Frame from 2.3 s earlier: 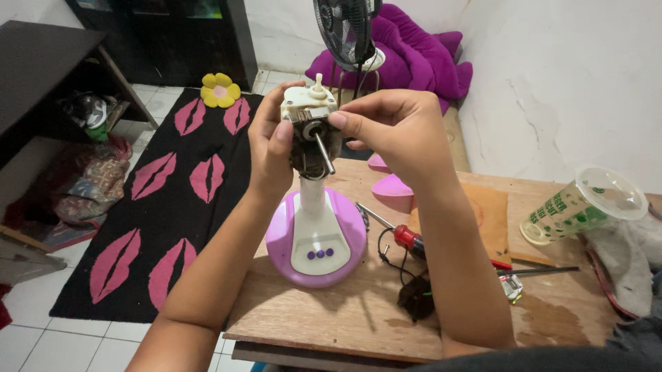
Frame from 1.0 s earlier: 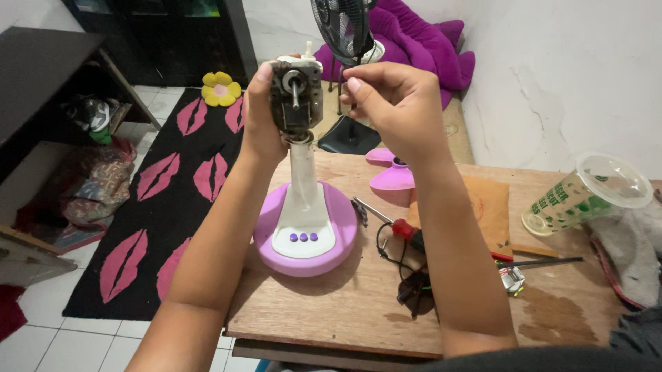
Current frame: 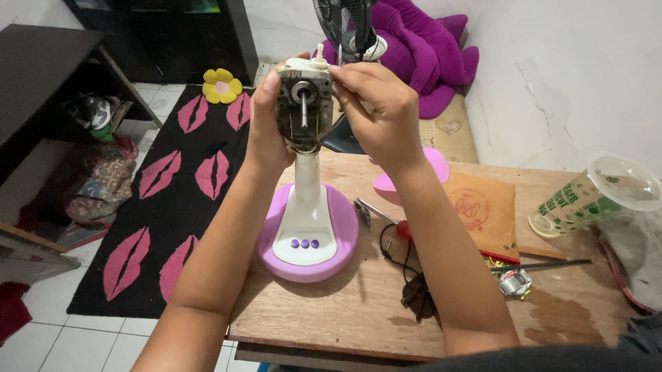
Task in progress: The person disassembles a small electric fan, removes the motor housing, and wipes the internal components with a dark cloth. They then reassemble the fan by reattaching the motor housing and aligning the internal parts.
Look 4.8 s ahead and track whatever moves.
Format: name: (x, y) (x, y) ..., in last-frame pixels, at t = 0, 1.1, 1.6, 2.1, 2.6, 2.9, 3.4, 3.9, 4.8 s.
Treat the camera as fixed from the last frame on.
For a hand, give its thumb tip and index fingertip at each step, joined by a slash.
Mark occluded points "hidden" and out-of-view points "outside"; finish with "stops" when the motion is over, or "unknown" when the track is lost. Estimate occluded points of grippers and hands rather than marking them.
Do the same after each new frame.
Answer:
small purple and white desk fan with exposed motor: (307, 181) (308, 181) (308, 182) (296, 191) (296, 196) (296, 199) (297, 199) (293, 200) (310, 193)
left hand: (270, 77)/(308, 56) (271, 77)/(312, 54) (271, 75)/(316, 53) (227, 102)/(303, 86) (234, 100)/(293, 102) (240, 99)/(290, 103) (237, 101)/(270, 106) (231, 101)/(268, 99) (256, 89)/(324, 106)
right hand: (335, 85)/(334, 68) (336, 89)/(338, 64) (339, 84)/(343, 66) (332, 117)/(327, 99) (312, 148)/(310, 125) (311, 153)/(308, 130) (310, 153)/(312, 136) (309, 154)/(308, 139) (335, 135)/(339, 104)

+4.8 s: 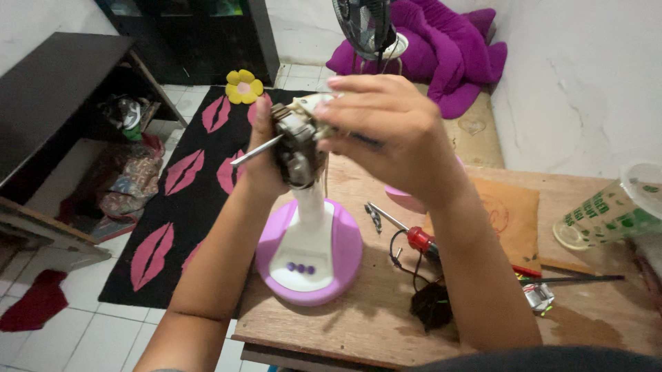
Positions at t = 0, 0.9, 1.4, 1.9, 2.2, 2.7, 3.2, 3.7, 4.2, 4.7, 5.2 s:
small purple and white desk fan with exposed motor: (308, 200) (311, 192) (294, 198) (290, 201) (290, 202) (289, 201) (292, 200) stops
long thin metal bolt: hidden hidden (351, 64) (347, 71) (347, 73) (345, 74) (365, 77) (338, 115) hidden hidden hidden
left hand: (252, 98)/(322, 113) (287, 77)/(341, 93) (283, 84)/(334, 95) (286, 83)/(334, 92) (285, 84)/(336, 96) (285, 86)/(337, 101) (287, 78)/(330, 90) (283, 81)/(325, 89) (281, 82)/(326, 88) (277, 84)/(322, 88) (277, 88)/(323, 90)
right hand: (325, 146)/(327, 115) (352, 94)/(355, 74) (347, 103)/(336, 75) (348, 103)/(338, 84) (348, 102)/(338, 85) (344, 109)/(337, 90) (364, 92)/(359, 83) (348, 117)/(335, 104) (327, 111)/(326, 101) (325, 105)/(338, 102) (336, 115)/(333, 104)

